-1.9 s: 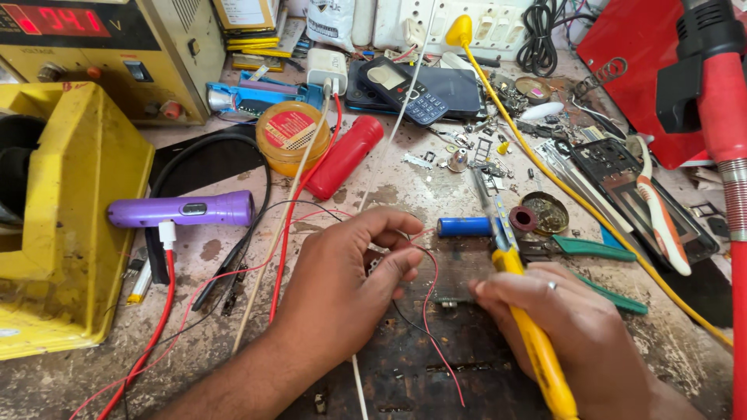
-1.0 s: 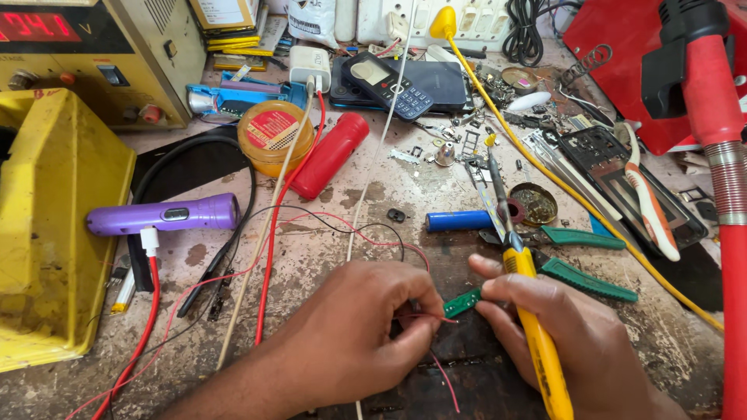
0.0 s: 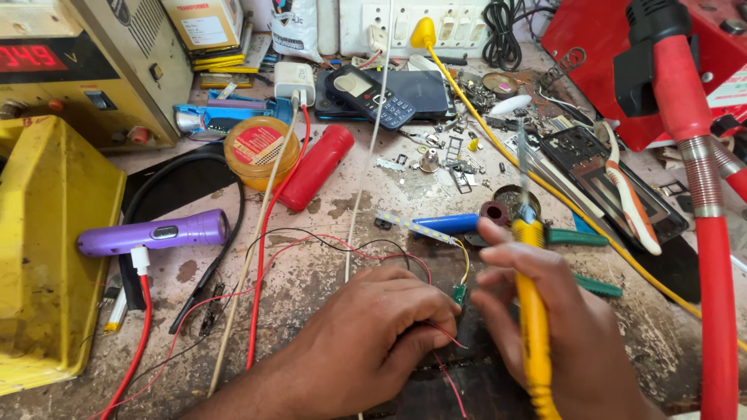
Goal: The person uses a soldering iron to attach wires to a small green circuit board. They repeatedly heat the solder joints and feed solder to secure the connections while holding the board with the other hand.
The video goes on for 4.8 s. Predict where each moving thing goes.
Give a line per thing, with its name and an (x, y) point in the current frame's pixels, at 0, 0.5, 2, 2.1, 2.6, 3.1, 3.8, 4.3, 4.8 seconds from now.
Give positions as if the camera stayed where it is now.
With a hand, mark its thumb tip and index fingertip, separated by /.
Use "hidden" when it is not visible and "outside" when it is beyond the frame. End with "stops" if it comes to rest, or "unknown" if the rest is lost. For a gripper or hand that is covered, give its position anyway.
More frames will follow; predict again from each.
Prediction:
yellow soldering iron: (531, 278) (508, 266) (540, 273) (539, 274) (556, 280) (544, 290) (613, 294) (675, 303) (659, 344)
small green circuit board: (459, 299) (451, 285) (449, 277) (448, 277) (448, 278) (461, 305) (449, 281) (458, 282) (458, 280)
white LED strip: (414, 228) (377, 236) (368, 239) (368, 239) (368, 239) (368, 239) (371, 247) (377, 246) (377, 246)
left hand: (442, 342)/(439, 333) (440, 315)/(439, 306) (451, 306)/(448, 294) (453, 308)/(449, 297) (455, 333)/(458, 316) (463, 355)/(458, 339) (463, 340)/(457, 327) (456, 330)/(444, 321) (454, 326)/(444, 314)
right hand: (470, 300)/(492, 252) (471, 296)/(483, 241) (475, 314)/(511, 259) (474, 317)/(509, 259) (486, 323)/(528, 270) (485, 336)/(515, 282) (535, 291)/(582, 261) (665, 323)/(675, 281) (710, 329)/(692, 302)

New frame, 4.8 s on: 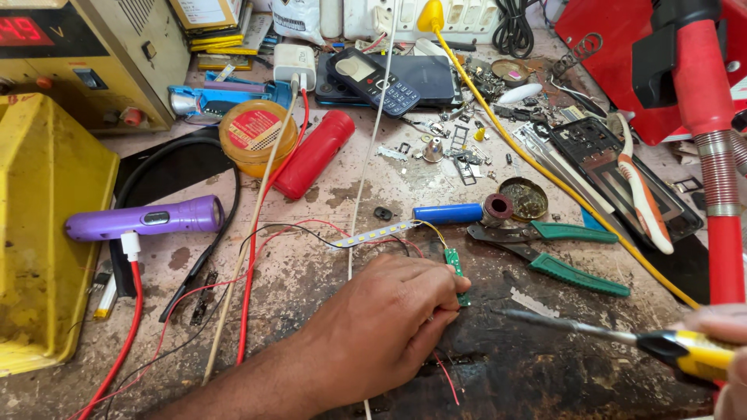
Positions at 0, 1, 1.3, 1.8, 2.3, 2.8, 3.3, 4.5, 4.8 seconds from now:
yellow soldering iron: (665, 345) (622, 321) (620, 321) (618, 324) (614, 320) (615, 321) (656, 332) (555, 307) (514, 295)
small green circuit board: (456, 274) (453, 274) (453, 274) (453, 277) (454, 277) (454, 278) (454, 279) (469, 258) (461, 251)
left hand: (451, 322)/(441, 310) (443, 322)/(435, 311) (444, 322)/(435, 312) (444, 322)/(435, 313) (444, 323)/(435, 313) (445, 322)/(435, 313) (445, 323)/(436, 314) (458, 289)/(463, 241) (462, 284)/(472, 278)
right hand: (721, 332)/(702, 304) (657, 310)/(653, 308) (652, 308)/(649, 299) (633, 308)/(633, 297) (633, 304)/(632, 293) (636, 305)/(632, 296) (716, 320)/(682, 308) (485, 334)/(537, 295) (462, 331)/(495, 292)

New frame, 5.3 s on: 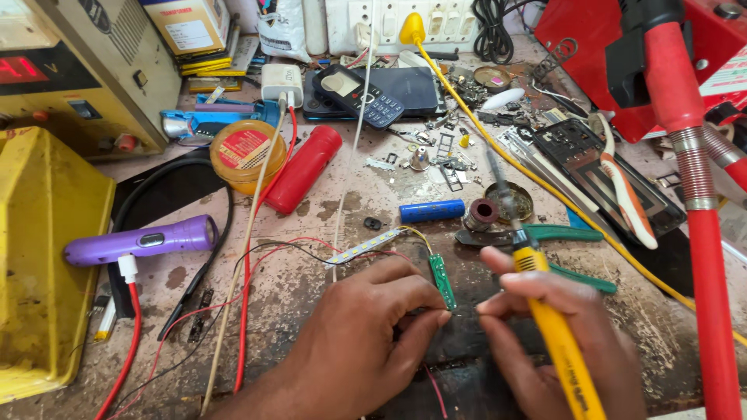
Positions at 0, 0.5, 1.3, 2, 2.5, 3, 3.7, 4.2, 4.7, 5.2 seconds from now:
yellow soldering iron: (540, 294) (514, 294) (514, 298) (531, 293) (617, 303) (547, 302) (503, 291) (621, 329) (599, 365) (592, 352)
small green circuit board: (442, 282) (442, 282) (438, 280) (428, 270) (441, 280) (432, 276) (419, 284) stops
white LED strip: (364, 247) (364, 247) (357, 251) (352, 250) (352, 244) (343, 230) stops
left hand: (441, 324)/(437, 316) (441, 323)/(435, 316) (441, 332)/(438, 316) (439, 315)/(428, 308) (445, 324)/(436, 313) (445, 313)/(436, 300) (422, 341)/(422, 307) (420, 334)/(421, 311) (420, 332)/(417, 323) (420, 333)/(416, 323)
right hand: (484, 321)/(515, 279) (470, 323)/(491, 277) (494, 314)/(495, 281) (501, 319)/(510, 275) (606, 317)/(617, 275) (515, 319)/(529, 294) (471, 323)/(486, 279) (650, 349)/(639, 304) (622, 384)/(617, 350) (613, 350)/(612, 325)

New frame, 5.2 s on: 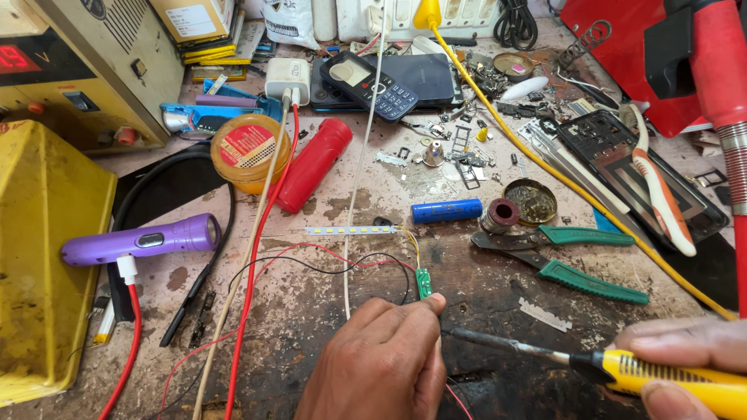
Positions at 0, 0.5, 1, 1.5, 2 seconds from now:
yellow soldering iron: (619, 369) (612, 333) (611, 330) (610, 324) (616, 321)
right hand: (643, 368)/(643, 340) (620, 327)/(616, 305) (625, 327)/(617, 305) (621, 319)/(617, 298) (640, 316)/(631, 291)

